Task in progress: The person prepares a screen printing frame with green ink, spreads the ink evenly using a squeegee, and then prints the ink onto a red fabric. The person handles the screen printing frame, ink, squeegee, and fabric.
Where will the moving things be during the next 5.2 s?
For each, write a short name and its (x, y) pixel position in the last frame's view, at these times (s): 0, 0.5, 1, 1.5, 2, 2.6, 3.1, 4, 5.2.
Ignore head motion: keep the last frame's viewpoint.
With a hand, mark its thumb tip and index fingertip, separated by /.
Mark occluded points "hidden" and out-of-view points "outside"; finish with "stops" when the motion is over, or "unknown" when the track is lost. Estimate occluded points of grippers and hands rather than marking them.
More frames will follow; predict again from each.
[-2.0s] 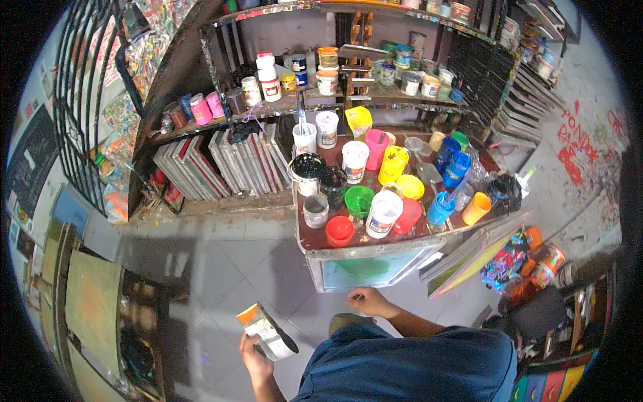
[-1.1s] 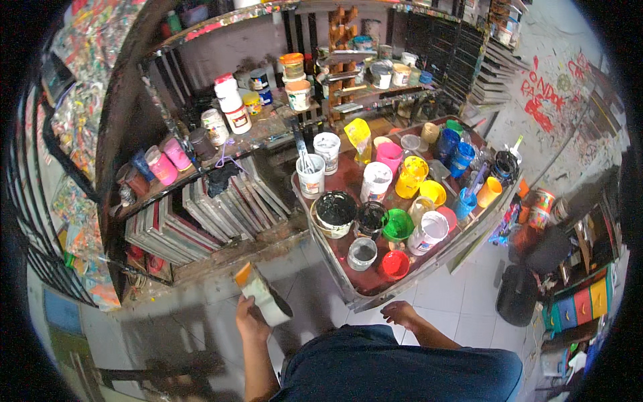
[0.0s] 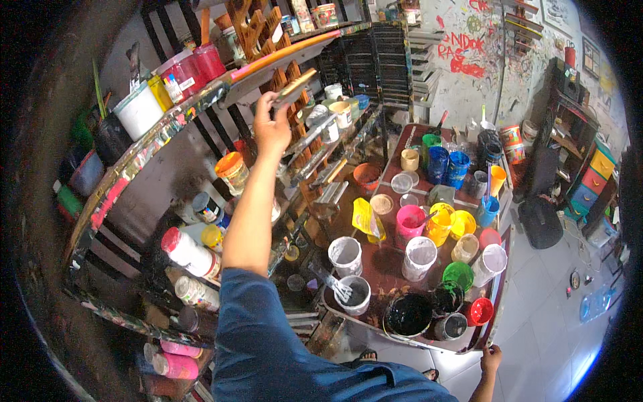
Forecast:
squeegee with dark red blade: (313, 162) (313, 162) (313, 162) (313, 162) (313, 162) (314, 162) (314, 175) (498, 339) (503, 362)
left hand: (284, 106)/(277, 94) (289, 99)/(288, 86) (285, 105)/(281, 97) (279, 104)/(270, 88) (281, 191)/(276, 189) (305, 180)/(299, 170) (293, 194)/(299, 182) (462, 343)/(460, 323) (483, 363)/(480, 351)
right hand: (486, 348)/(490, 348) (485, 348)/(490, 349) (484, 348)/(486, 348) (482, 343)/(488, 345) (489, 349)/(493, 351) (490, 349)/(493, 351) (490, 349)/(493, 350) (478, 349)/(483, 343) (500, 359)/(505, 348)

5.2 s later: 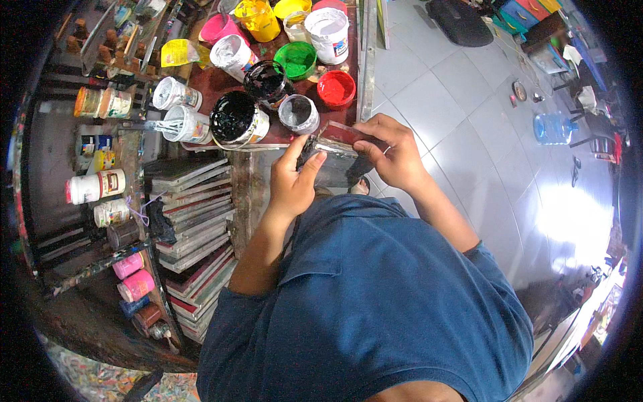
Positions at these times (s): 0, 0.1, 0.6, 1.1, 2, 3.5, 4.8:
squeegee with dark red blade: (340, 149) (339, 148) (333, 153) (324, 166) (453, 168) (539, 141) (493, 102)
left hand: (321, 153)/(315, 136) (325, 152)/(317, 135) (321, 156)/(308, 134) (322, 173)/(306, 149) (429, 163)/(432, 152) (359, 34)/(360, 16) (339, 164)/(337, 142)
right hand: (360, 147)/(357, 128) (363, 144)/(362, 129) (347, 141)/(346, 133) (328, 149)/(333, 149) (446, 182)/(442, 170) (543, 145)/(542, 142) (499, 101)/(497, 95)

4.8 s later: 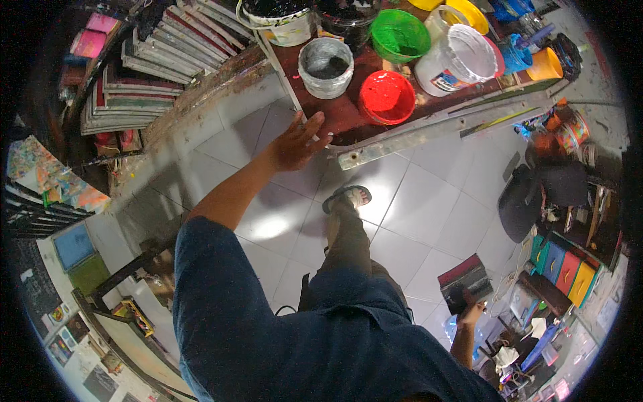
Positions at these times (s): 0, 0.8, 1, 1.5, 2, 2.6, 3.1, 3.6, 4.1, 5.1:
squeegee with dark red blade: (465, 282) (455, 290) (454, 289) (450, 266) (424, 273) (447, 277) (387, 235) (225, 91) (167, 41) (67, 86)
black rag: (152, 16) (152, 16) (152, 16) (152, 16) (152, 16) (152, 16) (152, 16) (153, 16) (143, 6) (81, 29)
left hand: (308, 151)/(330, 135) (302, 172)/(324, 162) (261, 193)/(233, 164) outside/(150, 383) outside (123, 221)/(138, 187) (158, 109)/(173, 101) (150, 41)/(139, 40) (137, 22)/(136, 16) unknown
right hand: (469, 292)/(474, 285) (457, 297)/(462, 290) (457, 297)/(462, 289) (451, 279)/(459, 261) (427, 289)/(438, 266) (443, 291)/(451, 282) (402, 258)/(419, 232) (261, 42)/(244, 63) (176, 11)/(180, 7) (56, 58)/(74, 47)

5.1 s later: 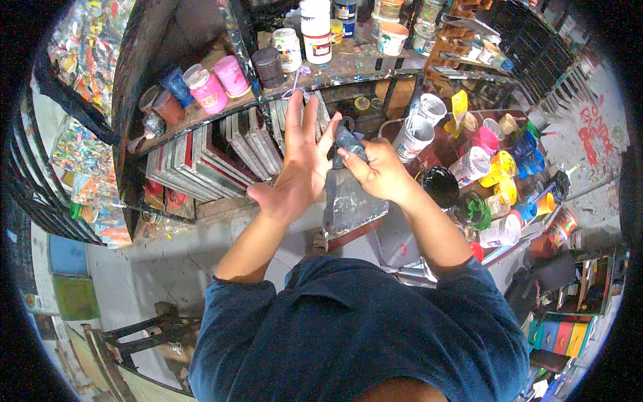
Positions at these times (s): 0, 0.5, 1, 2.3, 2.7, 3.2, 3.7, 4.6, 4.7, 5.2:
squeegee with dark red blade: (354, 206) (359, 200) (349, 207) (349, 157) (332, 163) (407, 223) (397, 368) outside outside outside
black rag: (348, 144) (341, 169) (330, 160) (345, 113) (317, 116) (289, 140) hidden hidden hidden hidden
screen printing frame with green ink: (463, 271) (463, 271) (463, 271) (463, 271) (463, 271) (463, 271) (463, 271) (457, 251) (456, 256) hidden
left hand: (235, 196)/(295, 94) (161, 157)/(267, 78) (182, 148)/(291, 75) (238, 93)/(275, 60) (305, 115)/(305, 120) (277, 134)/(264, 133) (393, 231)/(397, 228) (474, 248)/(473, 243) (473, 247)/(472, 242) (490, 299)/(490, 295)
right hand: (339, 160)/(342, 159) (354, 183)/(368, 164) (336, 181)/(341, 154) (348, 131)/(352, 112) (327, 142)/(335, 117) (444, 208)/(453, 200) (421, 389)/(426, 383) outside outside outside

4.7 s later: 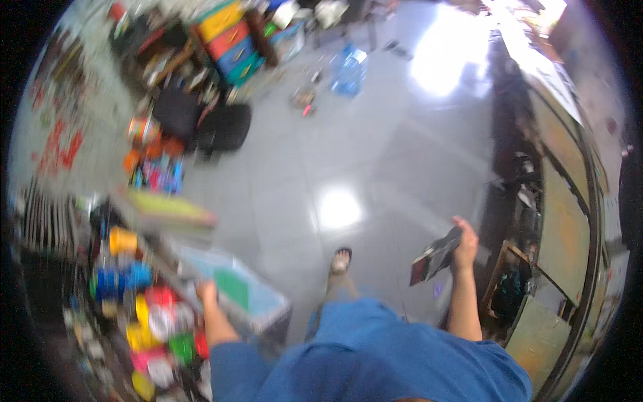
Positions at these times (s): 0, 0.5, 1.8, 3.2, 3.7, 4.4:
squeegee with dark red blade: (435, 256) (459, 167) (468, 40) outside (468, 4) (499, 26)
screen printing frame with green ink: (229, 283) hidden (448, 10) outside outside outside
left hand: (207, 285)/(206, 286) (229, 211)/(227, 212) outside outside outside outside
right hand: (461, 222)/(452, 217) (477, 150)/(471, 151) (467, 33)/(475, 40) outside (475, 2)/(476, 8) (506, 23)/(507, 29)

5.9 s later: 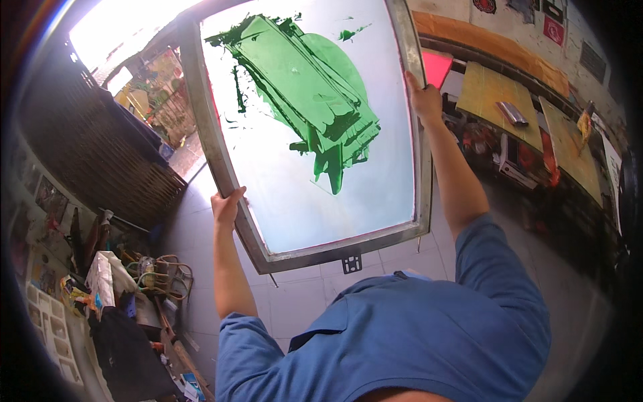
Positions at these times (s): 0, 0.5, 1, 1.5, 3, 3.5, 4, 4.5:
screen printing frame with green ink: (313, 131) (331, 146) (369, 103) (396, 94) (396, 42) (400, 93) (396, 57) (391, 82)
left hand: (244, 189)/(241, 192) (261, 187)/(260, 189) (293, 105)/(289, 111) (345, 82)/(336, 85) (343, 82)/(335, 78) (350, 71)/(343, 60) (311, 59)/(310, 58) (325, 72)/(320, 81)
right hand: (407, 75)/(422, 93) (399, 152)/(411, 134) (426, 96)/(441, 88) (460, 108)/(476, 109) outside (394, 31)/(388, 10) (504, 113)/(500, 112) (469, 103)/(481, 115)

